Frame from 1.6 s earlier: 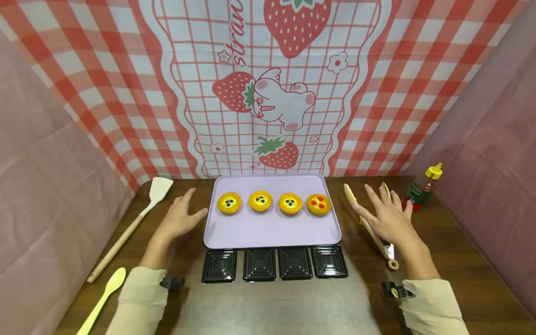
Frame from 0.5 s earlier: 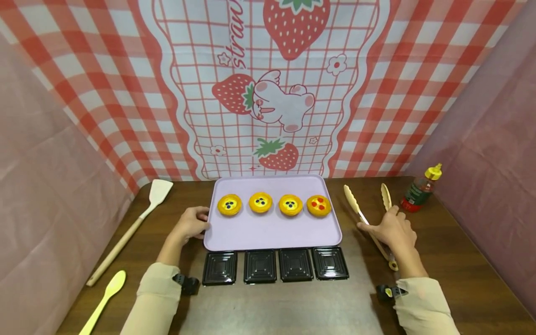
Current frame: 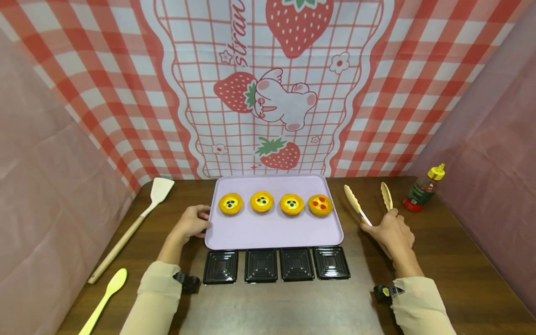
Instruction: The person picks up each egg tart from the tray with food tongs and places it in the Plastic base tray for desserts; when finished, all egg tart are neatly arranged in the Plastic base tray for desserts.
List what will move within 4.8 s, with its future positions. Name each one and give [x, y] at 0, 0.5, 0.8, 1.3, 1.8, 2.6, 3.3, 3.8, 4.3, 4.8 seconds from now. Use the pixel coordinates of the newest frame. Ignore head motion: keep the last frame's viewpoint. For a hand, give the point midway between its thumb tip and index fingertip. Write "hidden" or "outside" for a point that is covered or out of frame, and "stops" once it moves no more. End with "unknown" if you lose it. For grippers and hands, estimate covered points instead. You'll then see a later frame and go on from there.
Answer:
cream-tipped food tongs: [379, 223] [378, 221] [377, 213] [365, 212] [353, 217] [351, 218] [367, 223] [384, 240] [386, 255] [382, 264]
egg tart with red berries: [320, 205] [320, 205] [320, 205] [320, 205] [320, 205] [320, 206] [327, 208] [334, 226] [336, 241] [332, 251]
right hand: [376, 223] [377, 214] [373, 211] [358, 210] [347, 219] [345, 218] [358, 223] [372, 241] [377, 257] [372, 267]

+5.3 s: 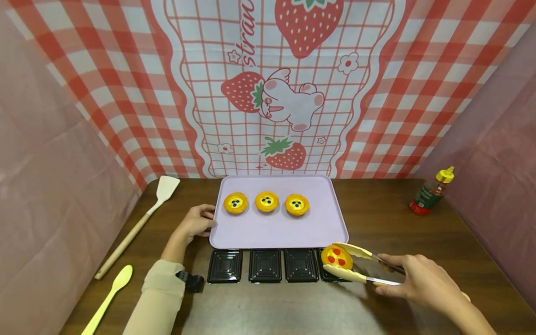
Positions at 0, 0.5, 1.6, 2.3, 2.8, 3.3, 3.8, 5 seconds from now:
cream-tipped food tongs: [384, 272] [385, 274] [362, 226] [334, 212] [329, 212] [329, 212] [338, 215] [356, 261]
egg tart with blueberries: [296, 205] [296, 205] [296, 205] [296, 205] [296, 205] [297, 205] [303, 206] [309, 249]
right hand: [376, 274] [378, 276] [356, 226] [330, 212] [326, 212] [326, 213] [334, 215] [351, 262]

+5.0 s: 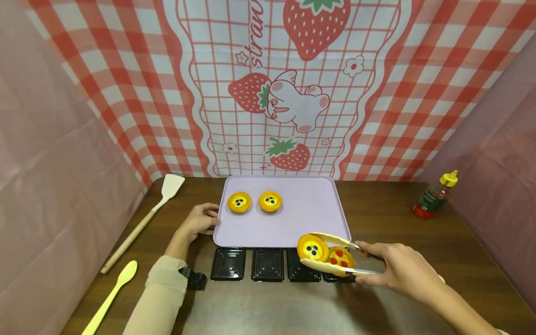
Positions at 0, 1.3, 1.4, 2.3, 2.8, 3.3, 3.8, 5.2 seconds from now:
cream-tipped food tongs: [358, 262] [347, 268] [346, 268] [325, 222] [305, 203] [299, 203] [298, 207] [302, 207]
egg tart with blueberries: [312, 248] [304, 263] stops
right hand: [353, 262] [343, 271] [343, 270] [323, 225] [304, 209] stops

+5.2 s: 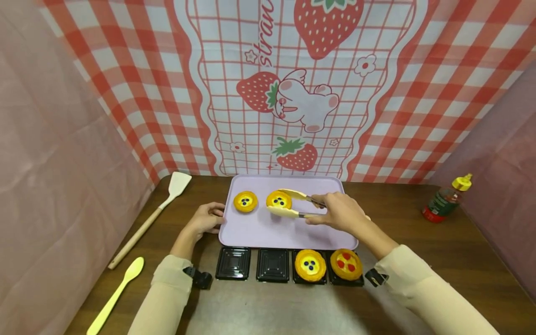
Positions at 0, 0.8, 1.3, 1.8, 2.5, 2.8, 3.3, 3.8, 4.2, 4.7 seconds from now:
cream-tipped food tongs: [309, 207] [318, 239] [316, 255] [311, 260] [309, 260] [309, 257] [312, 247] [297, 216] [279, 207] [272, 204]
egg tart with blueberries: [279, 202] [277, 234] [275, 252] [275, 260] stops
right hand: [306, 210] [313, 241] [313, 256] [310, 261] [307, 262] [307, 259] [311, 249] [295, 220] [278, 210] [271, 206]

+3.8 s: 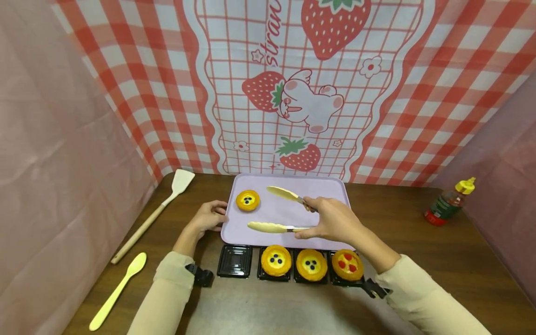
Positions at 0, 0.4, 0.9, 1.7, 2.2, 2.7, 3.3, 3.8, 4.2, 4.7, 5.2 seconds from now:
cream-tipped food tongs: [299, 215] [281, 207] [275, 203] [273, 204] [277, 201] [279, 211] [275, 236] [272, 248] [268, 253] stops
egg tart with blueberries: [248, 200] [248, 200] [248, 200] [248, 200] [251, 197] [249, 207] [240, 237] [235, 251] [234, 255] stops
right hand: [297, 219] [280, 209] [274, 205] [272, 208] [275, 204] [278, 214] [275, 238] [270, 251] [267, 254] stops

